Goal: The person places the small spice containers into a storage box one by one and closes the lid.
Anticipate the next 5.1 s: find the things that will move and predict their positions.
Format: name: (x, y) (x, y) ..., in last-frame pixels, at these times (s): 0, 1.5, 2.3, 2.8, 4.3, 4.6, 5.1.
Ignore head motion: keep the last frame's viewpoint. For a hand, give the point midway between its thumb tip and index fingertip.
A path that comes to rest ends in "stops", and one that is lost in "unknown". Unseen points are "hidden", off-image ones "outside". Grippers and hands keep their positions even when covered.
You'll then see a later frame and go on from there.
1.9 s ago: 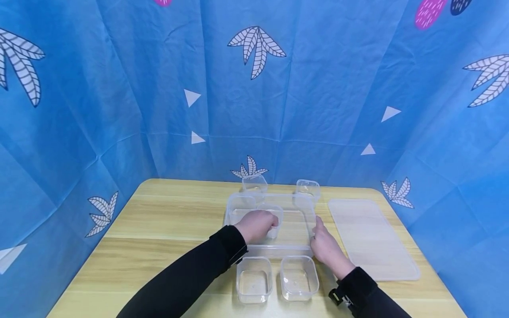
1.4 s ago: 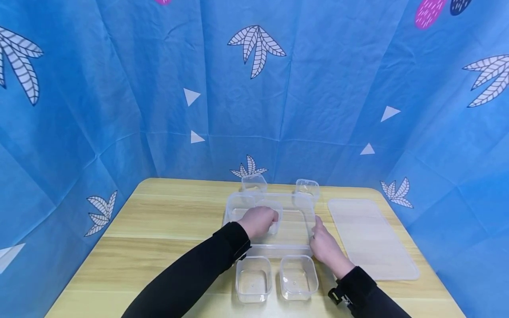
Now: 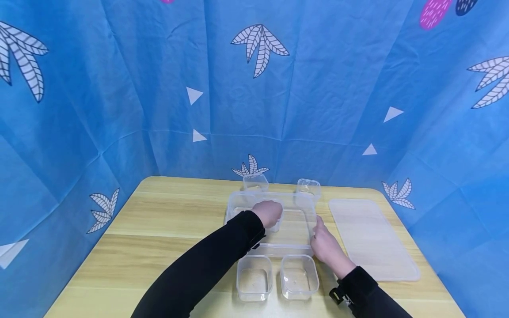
left hand: (270, 219) (268, 217) (267, 231) (263, 251) (246, 294) stops

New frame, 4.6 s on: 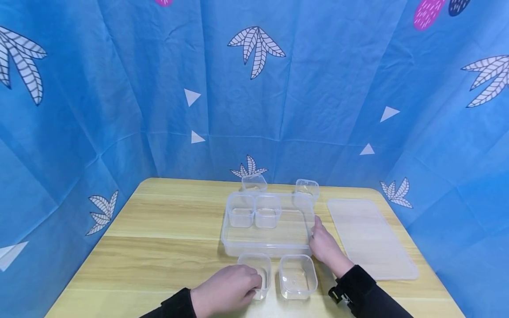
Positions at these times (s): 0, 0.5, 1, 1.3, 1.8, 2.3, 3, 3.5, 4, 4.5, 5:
small clear square spice container: (254, 276) (256, 277) (258, 279) (257, 273) (255, 256) (251, 237) (246, 224) (242, 222) (241, 224) (242, 228) (241, 229)
left hand: (245, 293) (245, 290) (247, 286) (251, 282) (249, 261) (245, 241) (241, 227) (238, 225) (238, 228) (238, 232) (238, 236)

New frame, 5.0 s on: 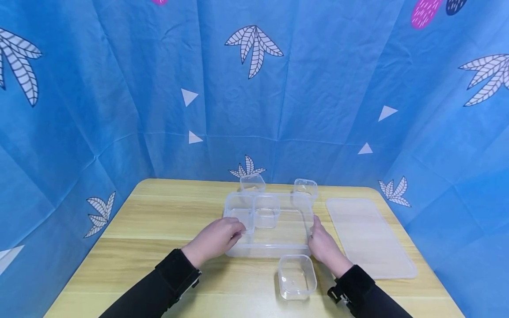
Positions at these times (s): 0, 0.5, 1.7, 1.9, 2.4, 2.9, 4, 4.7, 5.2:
left hand: (237, 236) (236, 239) (236, 244) (236, 245) (234, 244) (234, 242) (220, 215) stops

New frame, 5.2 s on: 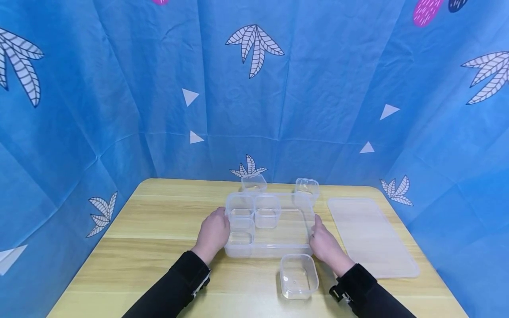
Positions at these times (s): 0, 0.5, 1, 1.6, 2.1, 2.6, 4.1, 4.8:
right hand: (312, 225) (312, 225) (311, 223) (312, 224) (299, 245) (294, 272) (295, 296) (294, 293)

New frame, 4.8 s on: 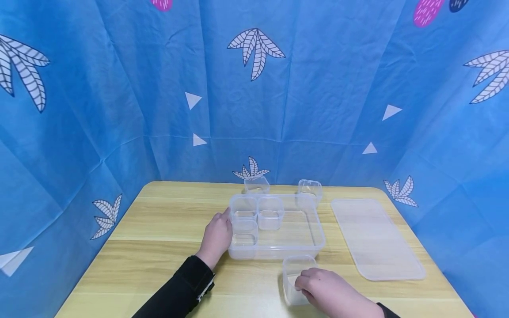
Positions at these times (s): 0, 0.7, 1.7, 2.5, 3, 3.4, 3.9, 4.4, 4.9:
small clear square spice container: (300, 279) (305, 272) (313, 236) (307, 215) (302, 215) (300, 218) (299, 220) stops
right hand: (298, 294) (302, 280) (309, 240) (305, 220) (298, 219) (297, 221) (296, 224) stops

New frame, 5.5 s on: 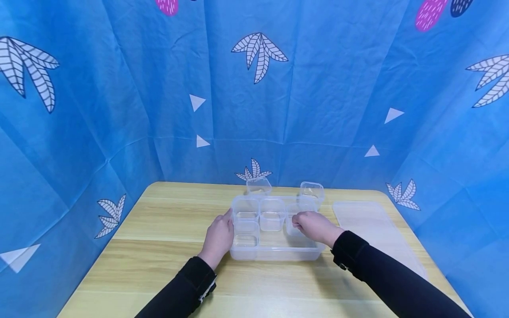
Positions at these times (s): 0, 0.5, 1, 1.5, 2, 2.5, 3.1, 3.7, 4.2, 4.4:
right hand: (297, 224) (296, 222) (296, 221) (296, 219) (296, 220) (297, 223) (295, 218) (307, 201) (312, 195) (312, 196)

